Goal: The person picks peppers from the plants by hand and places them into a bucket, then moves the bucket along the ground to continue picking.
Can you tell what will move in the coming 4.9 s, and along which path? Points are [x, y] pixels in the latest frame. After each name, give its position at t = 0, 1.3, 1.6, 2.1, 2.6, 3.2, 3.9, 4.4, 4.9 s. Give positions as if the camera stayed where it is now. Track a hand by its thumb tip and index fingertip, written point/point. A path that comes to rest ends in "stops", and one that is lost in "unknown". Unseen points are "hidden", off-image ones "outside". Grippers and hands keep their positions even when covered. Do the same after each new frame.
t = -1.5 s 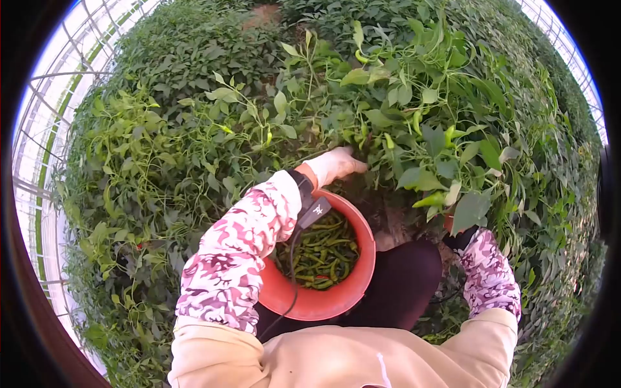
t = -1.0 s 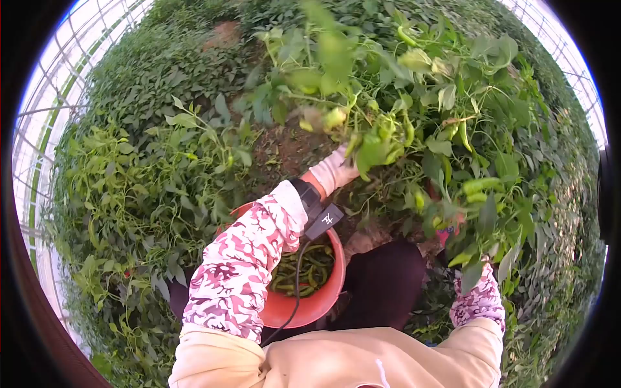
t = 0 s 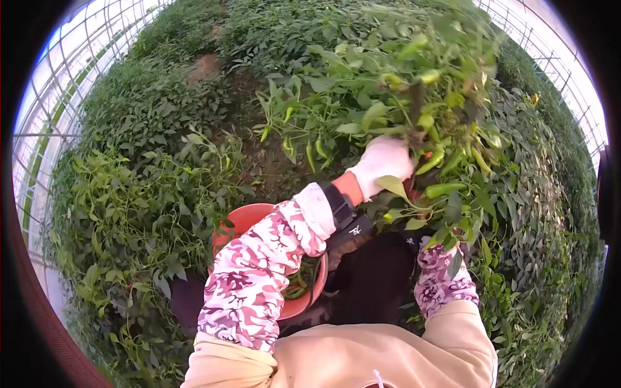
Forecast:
green pepper: hidden hidden hidden hidden [286, 147] [272, 191] hidden hidden hidden
left hand: [406, 167]/[409, 156] [381, 150]/[387, 139] [346, 147]/[355, 136] [330, 66]/[333, 66] [284, 186]/[287, 174] [287, 173]/[283, 170] [302, 163]/[298, 164] [249, 229]/[249, 228] [344, 156]/[341, 155]

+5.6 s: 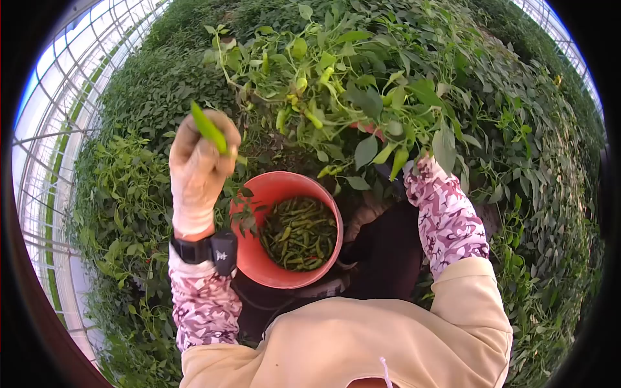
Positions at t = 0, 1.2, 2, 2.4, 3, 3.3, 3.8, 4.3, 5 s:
leafy pepper plant: hidden hidden [454, 91] [460, 98] [453, 87] [444, 90] [475, 104] [474, 114] [458, 103]
left hand: [222, 143]/[224, 127] [305, 188]/[308, 186] [425, 185]/[415, 182] [333, 195]/[335, 188] [420, 134]/[423, 130] [413, 138]/[419, 128] [344, 170]/[344, 171] [424, 121]/[424, 112] [350, 114]/[350, 112]

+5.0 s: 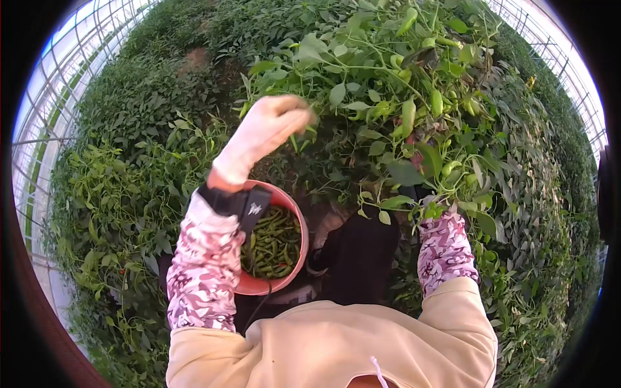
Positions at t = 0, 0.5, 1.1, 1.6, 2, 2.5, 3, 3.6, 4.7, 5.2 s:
leafy pepper plant: [422, 107] [380, 93] [391, 100] [396, 88] [379, 91] [379, 89] [360, 96] [359, 98] [361, 92] [350, 102]
green pepper: hidden [343, 110] [352, 106] [271, 197] hidden hidden hidden hidden hidden hidden
green pepper: hidden [302, 68] [302, 68] [302, 68] [302, 68] [296, 70] [291, 72] [254, 224] hidden hidden
left hand: [307, 120]/[308, 119] [348, 119]/[336, 102] [356, 118]/[346, 105] [273, 210]/[278, 197] [340, 114]/[341, 106] [343, 70]/[334, 65] [281, 57]/[279, 57] [211, 164]/[213, 158] [193, 151]/[202, 136] [287, 71]/[275, 52]
right hand: [427, 131]/[415, 119] [398, 123]/[381, 112] [386, 117]/[359, 111] [388, 119]/[373, 103] [367, 129]/[357, 110] [357, 136]/[350, 115] [347, 129]/[345, 109] [341, 130]/[342, 109] [342, 136]/[343, 113] [332, 150]/[332, 124]

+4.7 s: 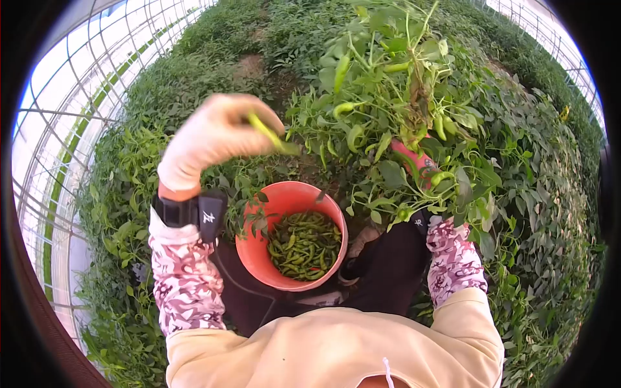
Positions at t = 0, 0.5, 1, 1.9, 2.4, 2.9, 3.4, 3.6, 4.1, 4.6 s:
leafy pepper plant: [408, 112] [397, 121] [390, 126] [476, 145] [492, 149] [513, 171] [517, 193] [518, 200] [535, 207] [530, 198]
bushy pepper plant: [320, 121] [320, 121] [320, 121] [320, 121] [380, 104] [411, 103] [417, 117] [420, 116] stops
left hand: [270, 137]/[277, 127] [348, 86]/[339, 69] [284, 68]/[283, 54] [335, 184]/[341, 174] [396, 159]/[385, 143] [437, 170]/[433, 157] [472, 204]/[474, 195] [477, 213]/[478, 204] [483, 211]/[486, 211] [454, 217]/[454, 209]
right hand: [388, 151]/[390, 130] [378, 162]/[380, 139] [382, 148]/[384, 126] [468, 163]/[470, 151] [493, 163]/[492, 149] [498, 182]/[505, 170] [504, 241]/[492, 236] [482, 281]/[463, 275] [508, 181]/[520, 142] [471, 148]/[471, 145]

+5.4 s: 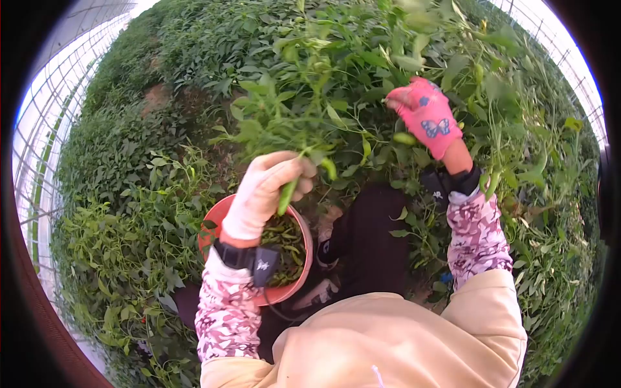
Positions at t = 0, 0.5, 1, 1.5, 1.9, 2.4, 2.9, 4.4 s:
bushy pepper plant: [325, 97] [323, 88] [335, 72] [397, 75] [421, 68] [406, 58] [396, 47] [403, 55]
long green pepper: [287, 192] [343, 177] [278, 233] hidden hidden hidden hidden hidden
green pepper: hidden hidden hidden hidden [332, 90] [332, 90] [332, 90] [354, 65]
left hand: [303, 164]/[313, 172] [356, 144]/[354, 161] [285, 240]/[294, 231] [328, 188]/[332, 162] [422, 154]/[418, 122] [448, 149]/[441, 130] [367, 135]/[367, 126] [360, 60]/[361, 68]
right hand: [393, 105]/[391, 99] [350, 138]/[325, 117] [370, 96]/[372, 83] [436, 120]/[439, 108] [476, 128]/[483, 96] [381, 110]/[380, 106] [419, 95]/[411, 84] [430, 104]/[417, 94]

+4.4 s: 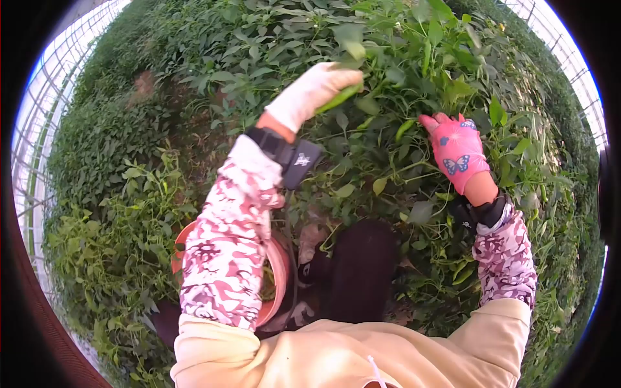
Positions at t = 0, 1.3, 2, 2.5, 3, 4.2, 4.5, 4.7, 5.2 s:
orange plastic bucket: [238, 272] [224, 256] [188, 157] stops
bushy pepper plant: [417, 68] [409, 103] [411, 101] hidden hidden hidden hidden hidden hidden
small low stool: [291, 315] [291, 315] [291, 315] [301, 318] [293, 302] [288, 290] [288, 290] [284, 292] [295, 286]
left hand: [357, 75]/[357, 84] [192, 209]/[198, 198] [227, 221]/[232, 215] [300, 325]/[298, 309] [303, 319]/[310, 311] [290, 252]/[281, 251] [286, 249]/[279, 243] [295, 274]/[294, 266] [308, 273]/[309, 267]
right hand: [442, 138]/[427, 122] [446, 129]/[430, 110] [444, 129]/[427, 110] [431, 130]/[422, 111] [419, 128]/[416, 114] [419, 128]/[418, 115] [416, 127]/[414, 113] [435, 125]/[425, 110] [435, 136]/[439, 130]

